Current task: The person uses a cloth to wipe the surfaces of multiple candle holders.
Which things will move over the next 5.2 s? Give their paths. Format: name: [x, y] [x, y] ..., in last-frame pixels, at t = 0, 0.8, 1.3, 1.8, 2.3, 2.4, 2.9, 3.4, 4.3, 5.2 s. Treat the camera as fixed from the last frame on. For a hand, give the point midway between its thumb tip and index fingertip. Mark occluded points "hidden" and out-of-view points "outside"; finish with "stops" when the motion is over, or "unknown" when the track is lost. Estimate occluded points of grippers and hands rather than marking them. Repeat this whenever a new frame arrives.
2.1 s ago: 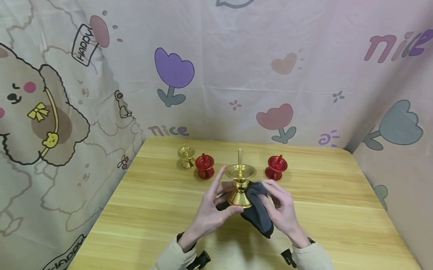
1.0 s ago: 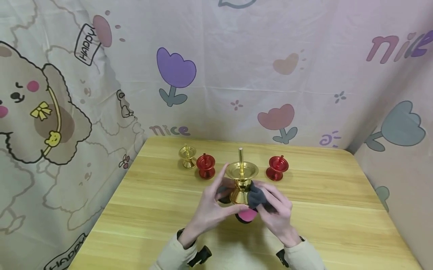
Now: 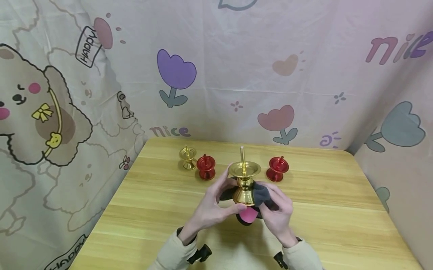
gold candle holder: [245, 180] [243, 179] [244, 177] [246, 176] [246, 178] [247, 179] [247, 179] [247, 177] [248, 179] [248, 160]
gray and pink cloth: [258, 201] [255, 200] [257, 199] [258, 198] [256, 200] [257, 200] [256, 200] [256, 199] [261, 208] [281, 210]
left hand: [237, 186] [236, 185] [236, 183] [235, 182] [237, 184] [237, 184] [238, 184] [239, 183] [240, 183] [243, 164]
right hand: [252, 192] [251, 191] [252, 190] [252, 190] [250, 193] [251, 193] [252, 193] [251, 191] [261, 191] [293, 198]

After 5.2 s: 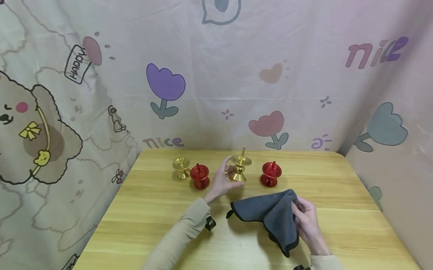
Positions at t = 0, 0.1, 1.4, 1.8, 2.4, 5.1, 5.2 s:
red candle holder: [200, 176] [200, 176] [200, 176] [200, 176] [200, 176] [235, 199] [237, 198]
left hand: [235, 170] [235, 170] [235, 171] [232, 173] [206, 179] [237, 192] [238, 192]

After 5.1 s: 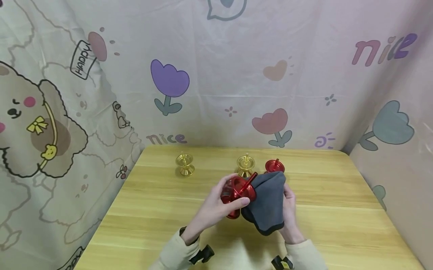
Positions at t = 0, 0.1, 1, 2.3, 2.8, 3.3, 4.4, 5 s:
red candle holder: [239, 195] [241, 195] [240, 198] [237, 201] [239, 202] [238, 200] [242, 206] [244, 195]
gray and pink cloth: hidden hidden [258, 215] [256, 218] [257, 214] [257, 217] [255, 210] [257, 200]
left hand: [241, 189] [241, 189] [249, 200] [245, 204] [246, 204] [243, 201] [243, 198] [238, 201]

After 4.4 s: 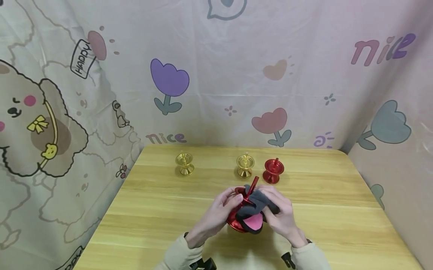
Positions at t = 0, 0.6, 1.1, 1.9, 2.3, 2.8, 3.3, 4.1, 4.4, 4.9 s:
red candle holder: [242, 205] [244, 193] [241, 193] [240, 194] [239, 196] [238, 196] [238, 195] [240, 202] stops
gray and pink cloth: [255, 208] [257, 199] [254, 199] [252, 200] [251, 202] [250, 202] [250, 200] [253, 204] stops
left hand: [243, 197] [238, 199] [233, 197] [231, 199] stops
right hand: [253, 199] [254, 188] [251, 188] [249, 189] [246, 189] [246, 191] [246, 189] [249, 192] stops

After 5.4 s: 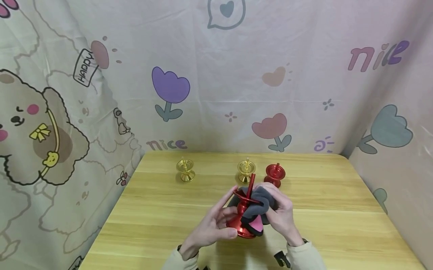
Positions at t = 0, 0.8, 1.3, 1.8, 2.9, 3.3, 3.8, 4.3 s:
red candle holder: [245, 208] [241, 197] [240, 194] [242, 197] [239, 194] stops
gray and pink cloth: [257, 208] [260, 199] [251, 209] [251, 215] [250, 213] [254, 213] stops
left hand: [234, 210] [231, 202] stops
right hand: [253, 199] [260, 192] [250, 203] [252, 201] [244, 204] [247, 201] stops

